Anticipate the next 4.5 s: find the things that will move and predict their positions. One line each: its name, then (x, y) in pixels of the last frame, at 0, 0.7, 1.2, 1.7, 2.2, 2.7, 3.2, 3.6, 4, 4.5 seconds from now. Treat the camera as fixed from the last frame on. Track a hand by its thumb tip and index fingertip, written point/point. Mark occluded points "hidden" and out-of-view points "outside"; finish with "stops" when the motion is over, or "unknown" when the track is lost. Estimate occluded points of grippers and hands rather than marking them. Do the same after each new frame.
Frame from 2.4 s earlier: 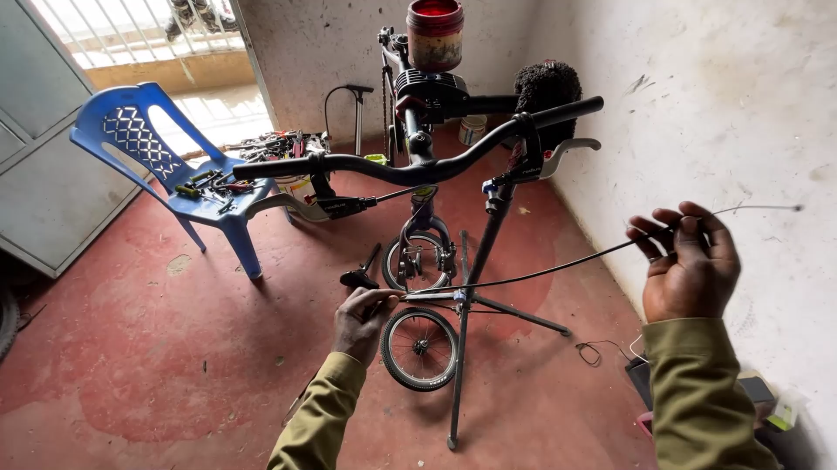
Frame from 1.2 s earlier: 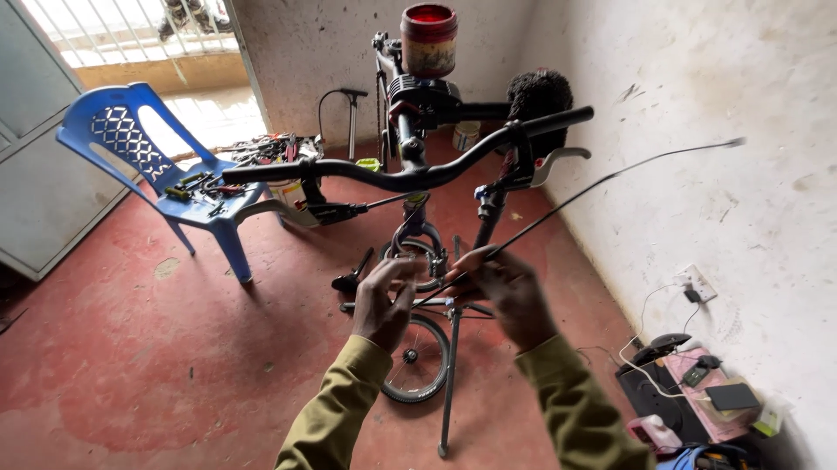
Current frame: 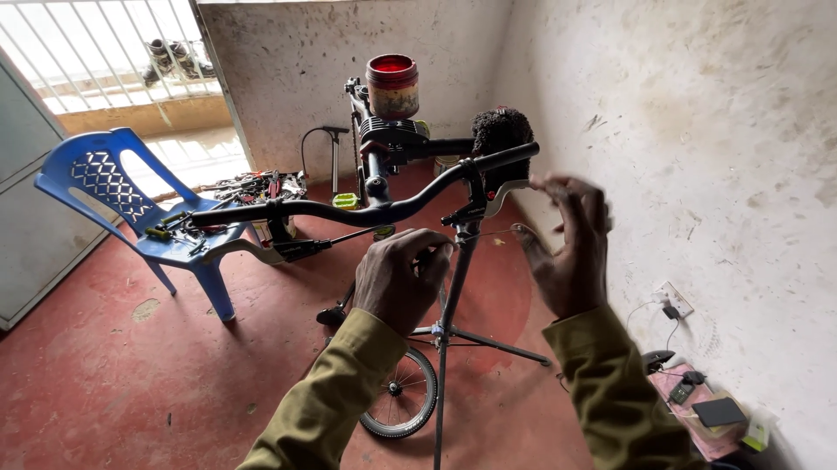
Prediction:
black brake cable: (447, 248) (455, 273) (470, 281) (533, 321) (539, 317) (522, 295) (533, 341) (502, 364) (454, 313) (445, 313)
left hand: (446, 242)/(450, 246) (459, 241)/(452, 258) (478, 257)/(468, 281) (517, 255)/(526, 245) (518, 247)/(513, 237) (504, 249)/(496, 229) (487, 257)/(485, 238) (468, 257)/(471, 245) (449, 260)/(435, 255) (438, 260)/(436, 256)
right hand: (511, 223)/(538, 182) (523, 176)/(517, 160) (526, 174)/(527, 162) (530, 177)/(528, 166) (535, 182)/(535, 172) (535, 186)/(532, 175) (533, 194)/(530, 181) stops

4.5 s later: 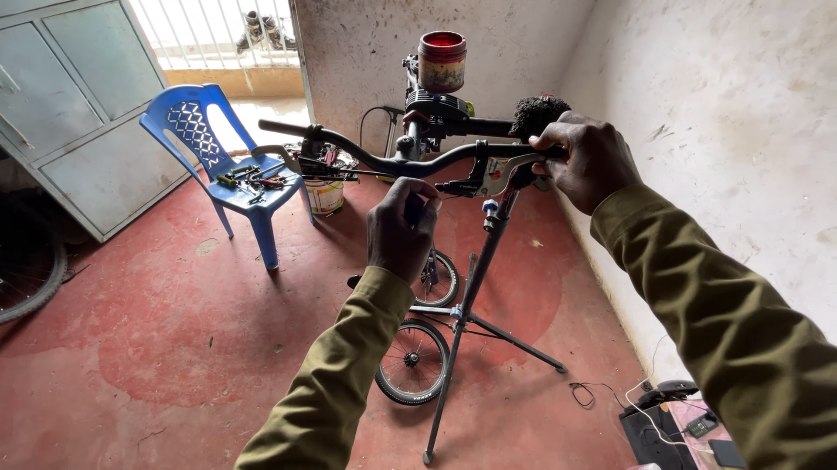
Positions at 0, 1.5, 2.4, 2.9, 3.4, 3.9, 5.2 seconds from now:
black brake cable: (434, 248) (440, 225) (410, 188) (420, 187) (422, 185) (425, 187) (404, 187)
black bicycle handlebar with brake levers: (408, 168) (413, 166) (389, 161) (394, 165) (392, 162) (394, 160) (386, 154)
left hand: (436, 201)/(434, 196) (449, 189)/(456, 177) (414, 184)/(422, 178) (427, 188)/(432, 188) (426, 184)/(432, 182) (429, 183)/(435, 185) (416, 183)/(416, 177)
right hand: (539, 163)/(537, 148) (542, 192)/(537, 146) (440, 198)/(429, 182) (450, 199)/(439, 186) (451, 202)/(440, 182) (449, 199)/(441, 182) (435, 197)/(427, 173)

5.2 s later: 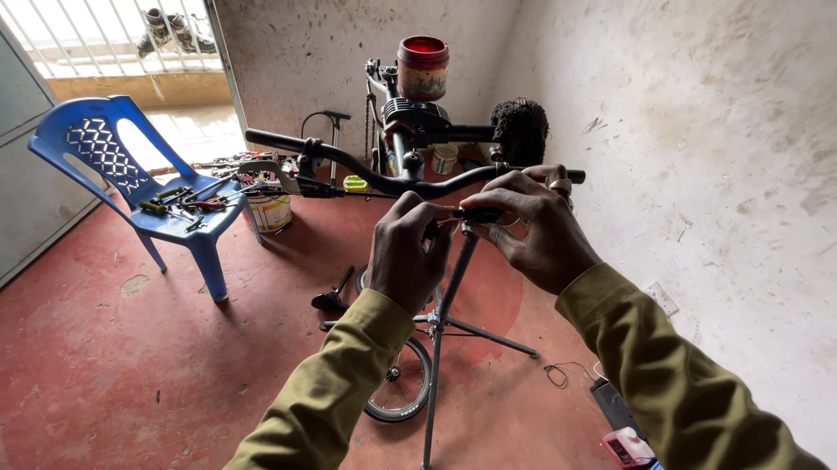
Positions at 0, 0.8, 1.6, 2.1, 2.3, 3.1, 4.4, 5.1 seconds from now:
black brake cable: (442, 223) (434, 230) (428, 232) (427, 231) (428, 228) (433, 218) (441, 215) (441, 212)
left hand: (456, 218)/(455, 211) (446, 226)/(446, 220) (440, 225)/(441, 222) (434, 224)/(437, 222) (433, 222)/(436, 220) (441, 215)/(442, 214) (451, 213)/(446, 219) (441, 207)/(444, 216)
right hand: (473, 229)/(465, 205) (467, 238)/(461, 209) (451, 231)/(450, 220) (452, 233)/(447, 217) (451, 232)/(449, 216) (472, 243)/(458, 213) (453, 238)/(452, 211) (458, 240)/(451, 215)

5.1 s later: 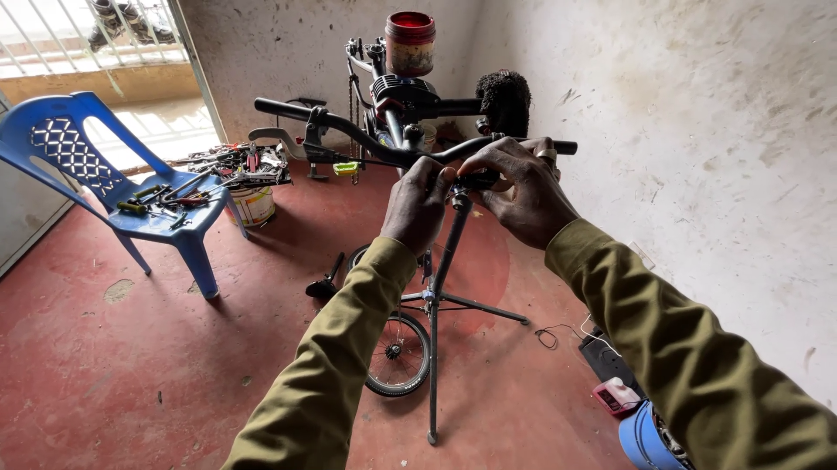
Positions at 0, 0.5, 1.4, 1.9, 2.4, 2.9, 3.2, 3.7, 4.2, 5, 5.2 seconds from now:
right hand: (468, 196)/(461, 172) (469, 196)/(460, 173) (471, 192)/(463, 173) (466, 194)/(458, 174) (466, 195)/(460, 173) (466, 197)/(467, 176) (464, 197)/(466, 173) (461, 194)/(462, 171) (467, 194)/(466, 173) (448, 192)/(454, 174) (447, 187)/(446, 171)

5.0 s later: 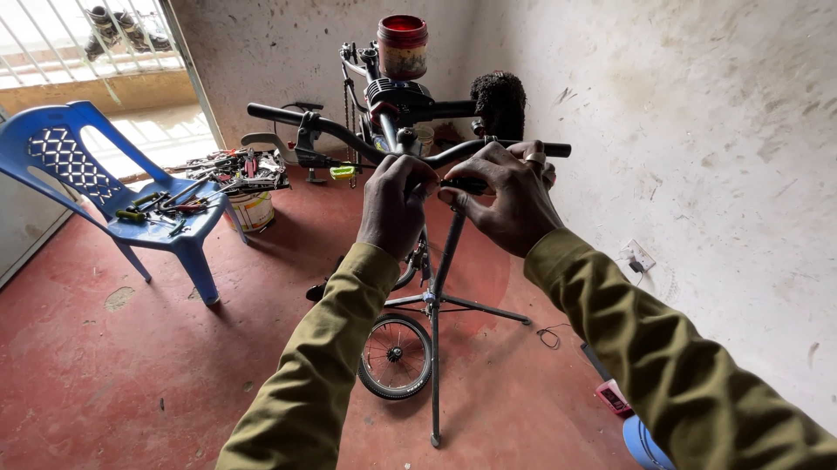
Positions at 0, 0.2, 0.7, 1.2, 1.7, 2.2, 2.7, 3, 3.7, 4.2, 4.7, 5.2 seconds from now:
black bicycle handlebar with brake levers: (407, 161) (407, 159) (405, 160) (408, 160) (402, 156) (388, 150) (390, 153) (386, 151) stops
left hand: (437, 179)/(436, 176) (434, 178)/(436, 175) (437, 178)/(437, 173) (440, 177)/(439, 171) (429, 177)/(429, 172) (432, 178)/(426, 172) (433, 180)/(424, 176) (435, 180)/(427, 176) (427, 179)/(422, 175) (418, 180)/(418, 175) (418, 179)/(416, 180) (416, 181)/(413, 180)
right hand: (444, 198)/(450, 180) (443, 193)/(442, 177) (450, 195)/(448, 175) (448, 220)/(450, 182) (433, 213)/(445, 180) (426, 188)/(441, 150) (437, 219)/(434, 174) (429, 186)/(430, 176) (428, 192)/(436, 173) (427, 186)/(431, 180) (427, 184)/(436, 174) (418, 185)/(428, 170)

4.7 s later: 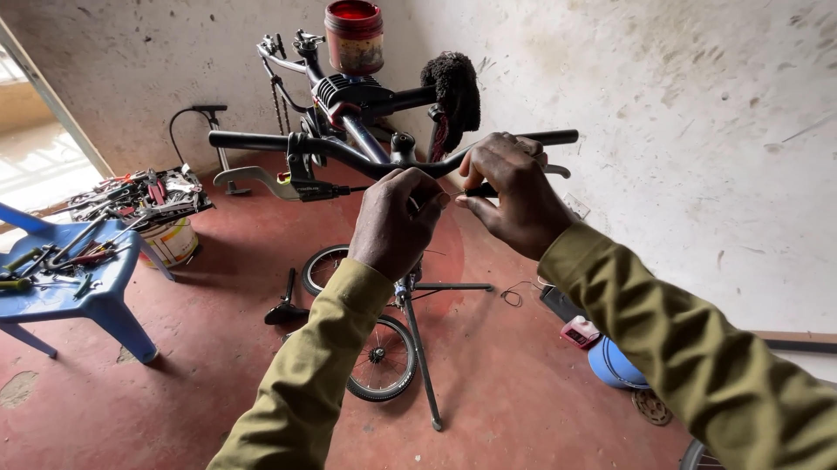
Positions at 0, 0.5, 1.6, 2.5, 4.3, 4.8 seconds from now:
black brake cable: (446, 196) (445, 195) (448, 201) (445, 200) (346, 319) (357, 274)
right hand: (455, 200)/(469, 189) (449, 204)/(462, 187) (458, 201)/(465, 191) (464, 195)/(472, 193) (364, 294)/(344, 309) (401, 236)/(379, 242)

